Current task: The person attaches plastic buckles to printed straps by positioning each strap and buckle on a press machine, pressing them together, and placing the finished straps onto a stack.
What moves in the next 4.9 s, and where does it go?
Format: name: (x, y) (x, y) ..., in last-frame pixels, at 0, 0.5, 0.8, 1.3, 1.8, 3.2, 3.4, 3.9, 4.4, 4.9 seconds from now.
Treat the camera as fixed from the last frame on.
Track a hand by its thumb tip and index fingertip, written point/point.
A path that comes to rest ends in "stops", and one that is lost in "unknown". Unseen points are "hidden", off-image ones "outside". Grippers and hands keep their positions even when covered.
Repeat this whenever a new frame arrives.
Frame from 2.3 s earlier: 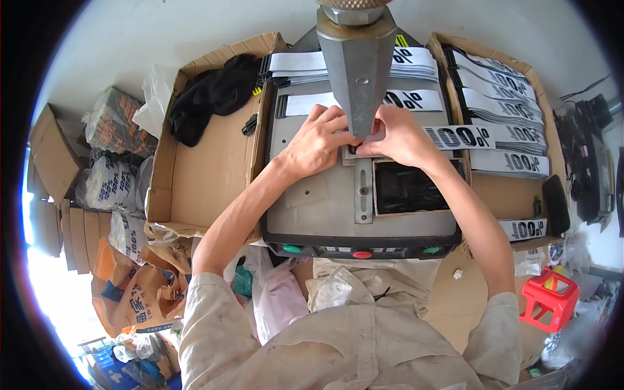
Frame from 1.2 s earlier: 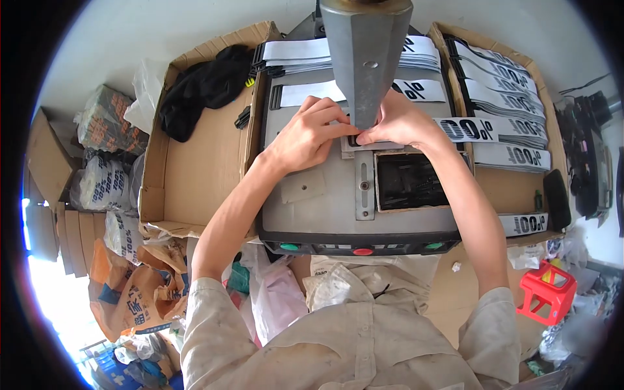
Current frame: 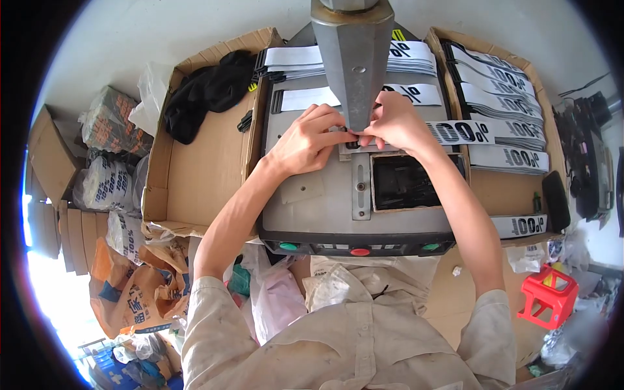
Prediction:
white strap printed 100%: (432, 133) (448, 132) (433, 132) (430, 133) (422, 133) (421, 134) (421, 134) (441, 131) (427, 132) (429, 133)
left hand: (328, 141)/(351, 137) (329, 142)/(355, 135) (328, 141)/(354, 135) (329, 139)/(350, 133) (328, 141)/(340, 138) (283, 185)/(307, 151) (293, 234)/(300, 187) (289, 210)/(297, 179) (330, 136)/(351, 118) (328, 142)/(350, 130)
right hand: (355, 125)/(362, 122) (366, 126)/(367, 122) (361, 131)/(368, 114) (359, 133)/(368, 118) (355, 143)/(361, 117) (394, 127)/(397, 99) (407, 117)/(406, 98) (374, 136)/(366, 129) (361, 146)/(358, 130) (362, 137)/(366, 116)

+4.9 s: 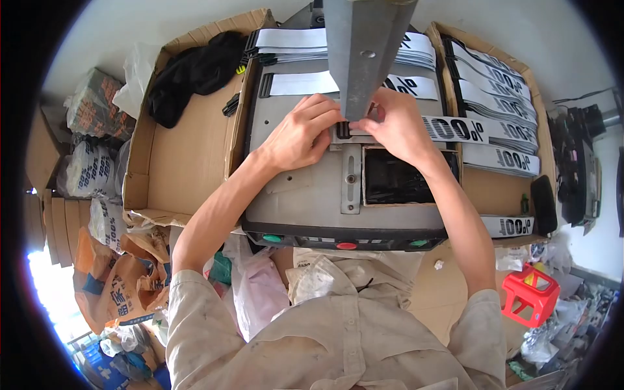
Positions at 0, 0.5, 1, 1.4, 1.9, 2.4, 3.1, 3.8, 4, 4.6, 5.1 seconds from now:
white strap printed 100%: (429, 129) (413, 127) (377, 127) (433, 130) (389, 118) (436, 130) (439, 129) (427, 130) (424, 128) (421, 127) (414, 126)
left hand: (319, 131)/(343, 119) (316, 133)/(350, 124) (324, 130)/(347, 123) (322, 130)/(344, 125) (323, 130)/(344, 124) (323, 131)/(344, 125) (323, 130)/(343, 125) (315, 130)/(331, 125) (322, 132)/(341, 125) (296, 240)/(319, 179) (324, 135)/(320, 85)
right hand: (355, 127)/(361, 105) (403, 180)/(395, 174) (374, 127)/(378, 119) (363, 140)/(372, 133) (383, 166)/(390, 156) (355, 114)/(355, 93) (357, 113)/(354, 104) (342, 136)/(349, 111) (334, 142)/(344, 113) (432, 99)/(438, 95) (412, 122)/(419, 110)

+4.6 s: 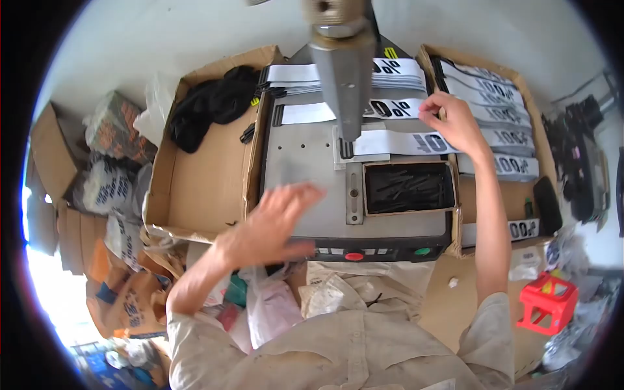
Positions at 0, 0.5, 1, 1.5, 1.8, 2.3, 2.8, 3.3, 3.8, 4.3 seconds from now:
white strap printed 100%: (414, 143) (407, 143) (408, 142) (410, 140) (404, 137) (353, 110) stops
black plastic buckle: (346, 148) (346, 148) (346, 148) (347, 151) (329, 126) (300, 120) (278, 117) stops
white strap printed 100%: (515, 230) (515, 230) (515, 230) (515, 230) (515, 230) (515, 230) (518, 227) (514, 228) (485, 212) (484, 213)
left hand: (306, 248)/(324, 192) (328, 155)/(322, 112) (325, 143)/(334, 130) (335, 145)/(341, 128) (334, 139)/(332, 126) (271, 106)/(249, 89) (237, 215)/(236, 199) (247, 222)/(245, 203) (244, 214)/(250, 203) (238, 212)/(235, 205)
right hand: (421, 116)/(427, 112) (406, 139)/(411, 128) (395, 147)/(401, 127) (400, 140)/(411, 128) (408, 142)/(416, 126) (436, 106)/(443, 98) (472, 238)/(473, 222) (468, 239)/(473, 222) (482, 213)/(476, 207) (479, 214)/(475, 209)

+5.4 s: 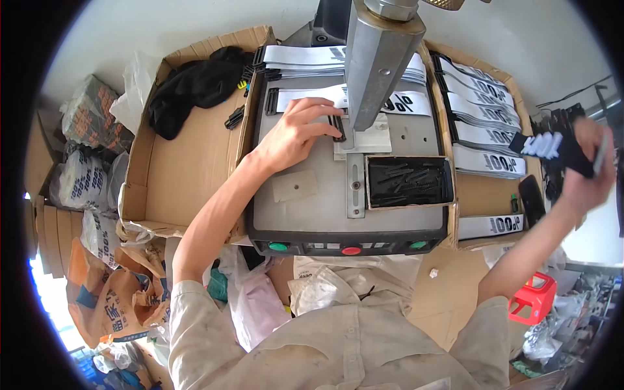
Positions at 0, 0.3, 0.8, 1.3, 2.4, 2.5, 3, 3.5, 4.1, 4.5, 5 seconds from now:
white strap printed 100%: (561, 149) (400, 122) (427, 139) (411, 136) (412, 137) (393, 135) (433, 141) (418, 140) stops
black plastic buckle: (336, 128) (348, 139) (347, 138) (346, 138) (346, 138) (347, 138) (346, 139) (347, 137) (348, 136) (350, 142) (350, 142)
left hand: (314, 133)/(334, 133) (314, 143)/(345, 142) (316, 140)/(344, 135) (319, 142)/(354, 137) (318, 142)/(352, 134) (317, 143)/(354, 135) (318, 143)/(353, 136) (318, 141)/(337, 137) (308, 157)/(349, 141) (282, 256)/(303, 210) (314, 113)/(322, 93)
right hand: (603, 151)/(590, 125) (386, 112)/(388, 114) (362, 131)/(369, 123) (427, 176)/(423, 168) (414, 187)/(419, 179) (399, 169)/(407, 163) (361, 125)/(370, 118) (350, 142)/(356, 119) (409, 118)/(418, 106) (443, 91)/(450, 96) (410, 150)/(412, 125)

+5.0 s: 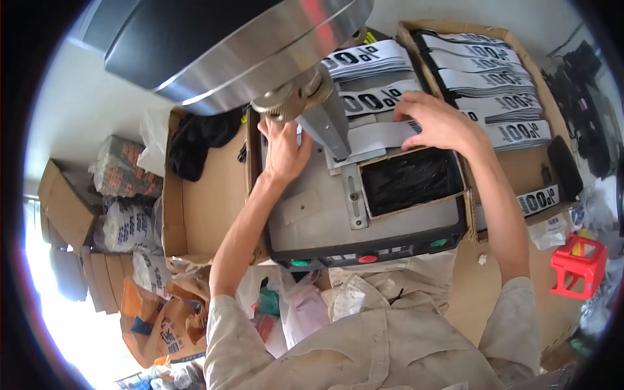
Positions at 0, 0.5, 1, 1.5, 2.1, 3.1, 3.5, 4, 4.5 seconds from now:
white strap printed 100%: (409, 132) (404, 133) (405, 130) (405, 127) (406, 124) (360, 102) (359, 102) (310, 115) (310, 115)
black plastic buckle: (339, 159) (339, 159) (339, 159) (338, 152) (340, 154) (270, 131) (248, 125) (263, 132) (263, 132)
white strap printed 100%: (526, 204) (526, 204) (526, 204) (526, 204) (526, 204) (526, 204) (526, 204) (502, 207) (497, 209)
left hand: (304, 134)/(304, 113) (316, 144)/(316, 136) (324, 148)/(322, 132) (338, 157)/(331, 131) (333, 153)/(327, 135) (302, 135)/(287, 115) (289, 131)/(280, 114) (236, 211)/(234, 203) (262, 236)/(261, 221)
right hand: (407, 145)/(403, 118) (407, 147)/(402, 120) (405, 144)/(405, 120) (402, 137)/(403, 119) (405, 136)/(406, 116) (405, 107)/(410, 86) (413, 102)/(421, 87) (487, 221)/(490, 203) (486, 222)/(487, 205)

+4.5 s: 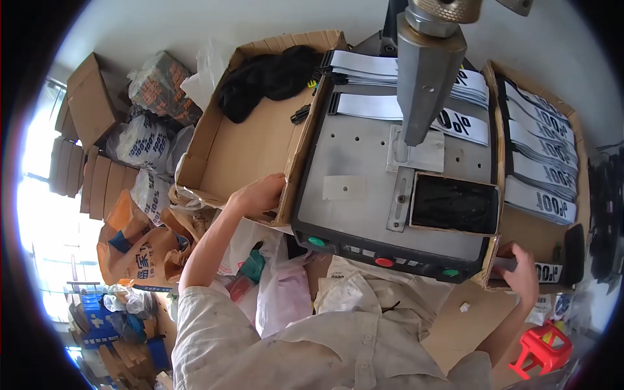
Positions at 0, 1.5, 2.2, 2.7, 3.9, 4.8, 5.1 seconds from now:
white strap printed 100%: (507, 264) (519, 247) (570, 229) (490, 169) (431, 155) (426, 153) (482, 169)
black plastic buckle: hidden (389, 130) (397, 148) stops
left hand: (289, 201)/(294, 187) (371, 139)/(397, 135) (373, 151)/(398, 151) stops
right hand: (495, 272)/(503, 257) (513, 246)/(518, 244) (590, 198)/(588, 192) (423, 143)/(421, 131) (442, 166)/(437, 153) (435, 151)/(436, 147) (414, 147)/(415, 140)

